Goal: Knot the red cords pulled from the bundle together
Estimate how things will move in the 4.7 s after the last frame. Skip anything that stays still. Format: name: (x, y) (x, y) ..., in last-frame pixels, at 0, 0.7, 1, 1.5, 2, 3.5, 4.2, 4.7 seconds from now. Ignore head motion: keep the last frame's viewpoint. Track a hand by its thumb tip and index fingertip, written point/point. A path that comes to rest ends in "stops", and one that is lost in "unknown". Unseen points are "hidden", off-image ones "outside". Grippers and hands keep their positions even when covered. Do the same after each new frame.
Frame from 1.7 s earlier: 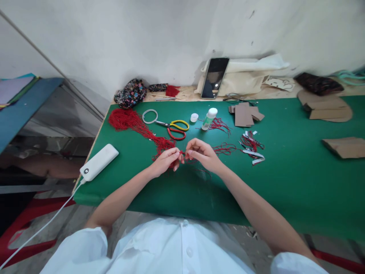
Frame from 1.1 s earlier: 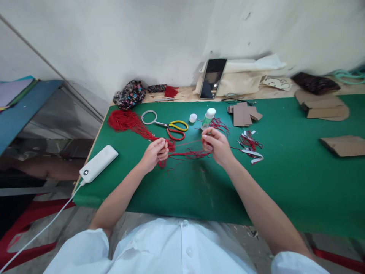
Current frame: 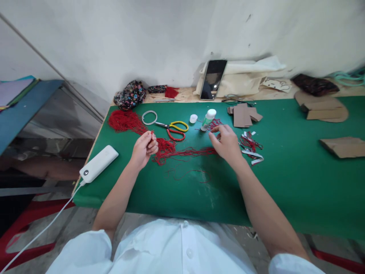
left hand: (155, 133)/(153, 140) (176, 146)/(171, 153) (167, 140)/(163, 146) (165, 138)/(162, 145) (163, 139)/(161, 144) (178, 152)/(177, 159) stops
right hand: (209, 133)/(211, 133) (180, 161)/(181, 162) (204, 139)/(212, 149) (227, 122)/(233, 133) (294, 118)/(286, 124) (178, 161)/(181, 163) (179, 158)/(178, 160) (179, 156)/(179, 157)

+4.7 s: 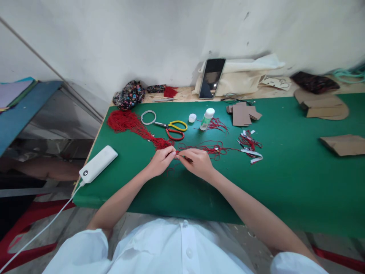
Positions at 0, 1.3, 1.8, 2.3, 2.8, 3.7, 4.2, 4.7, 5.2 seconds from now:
bunch of long red cords: (178, 154) (178, 153) (170, 156) (168, 128) (163, 107) (141, 89) (112, 95) hidden hidden
left hand: (176, 152)/(175, 158) (178, 153)/(176, 160) (161, 135)/(159, 142) (122, 66)/(122, 78) outside/(63, 4) outside outside unknown
right hand: (178, 156)/(178, 157) (179, 156)/(178, 154) (173, 160)/(173, 165) (190, 143)/(193, 153) (200, 132)/(207, 143) (206, 139)/(217, 146) (222, 138)/(225, 141) (189, 145)/(189, 131) (165, 157)/(169, 129)

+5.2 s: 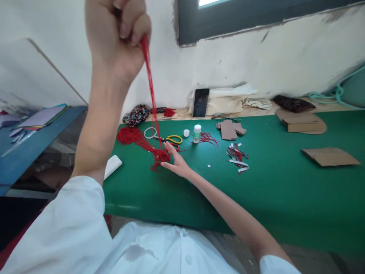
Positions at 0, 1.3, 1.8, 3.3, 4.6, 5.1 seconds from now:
bunch of long red cords: hidden (181, 166) (181, 169) (185, 161) (181, 151) (179, 165)
right hand: (160, 163)/(164, 141) (201, 162)/(202, 170) (179, 158)/(178, 154) (193, 147)/(192, 148) (195, 145)/(196, 144) (180, 158)/(182, 160)

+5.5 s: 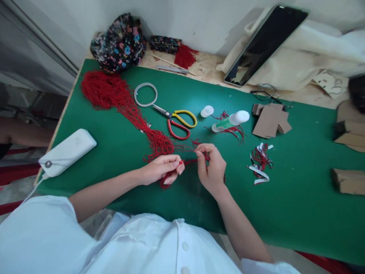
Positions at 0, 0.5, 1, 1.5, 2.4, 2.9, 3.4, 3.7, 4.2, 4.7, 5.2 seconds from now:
bunch of long red cords: (189, 161) (184, 164) (190, 164) (191, 163) (190, 163) (190, 163) (185, 165) (195, 163) (194, 163) (179, 166) (183, 165)
left hand: (183, 161)/(177, 171) (176, 151)/(172, 159) (175, 149)/(171, 156) (174, 148)/(170, 156) (149, 125)/(148, 131) (160, 133)/(158, 142) (185, 170)/(180, 180) (184, 167)/(180, 171) (182, 164)/(177, 169) (173, 150)/(169, 157) (177, 159)/(170, 168)
right hand: (198, 152)/(197, 154) (218, 163)/(217, 165) (222, 177)/(237, 173) (219, 223)/(209, 219) (283, 169)/(274, 168) (297, 152)/(269, 165) (230, 196)/(218, 195) (187, 221)/(195, 206) (179, 223)/(180, 207) (192, 185)/(184, 186) (189, 159)/(186, 156)

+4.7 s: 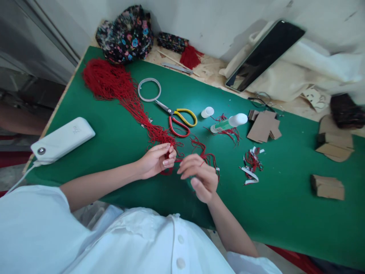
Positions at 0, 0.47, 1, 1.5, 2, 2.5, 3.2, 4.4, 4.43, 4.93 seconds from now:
left hand: (174, 146)/(169, 152) (179, 154)/(170, 162) (179, 154)/(170, 163) (181, 158)/(171, 164) (181, 155)/(173, 163) (183, 157)/(176, 165) (181, 159)/(176, 167) (182, 160)/(178, 168) (182, 160)/(178, 168) (183, 164)/(174, 171)
right hand: (192, 179)/(183, 180) (188, 156)/(185, 153) (179, 163)/(176, 160) (180, 161)/(176, 159) (182, 164)/(180, 167) (182, 165)/(181, 166) (182, 163)/(182, 166) (183, 160)/(183, 164) (183, 160)/(183, 164) (177, 166)/(181, 164)

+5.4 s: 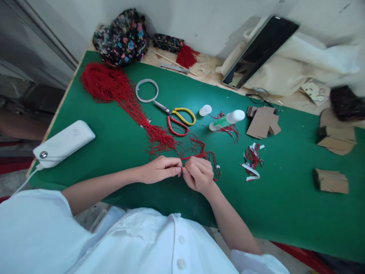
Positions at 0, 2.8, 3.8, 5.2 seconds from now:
bunch of long red cords: (183, 162) (193, 203) (174, 185) (175, 186)
left hand: (183, 168)/(177, 175) (129, 185)/(137, 171) (177, 162)/(167, 172) (178, 168)/(173, 176)

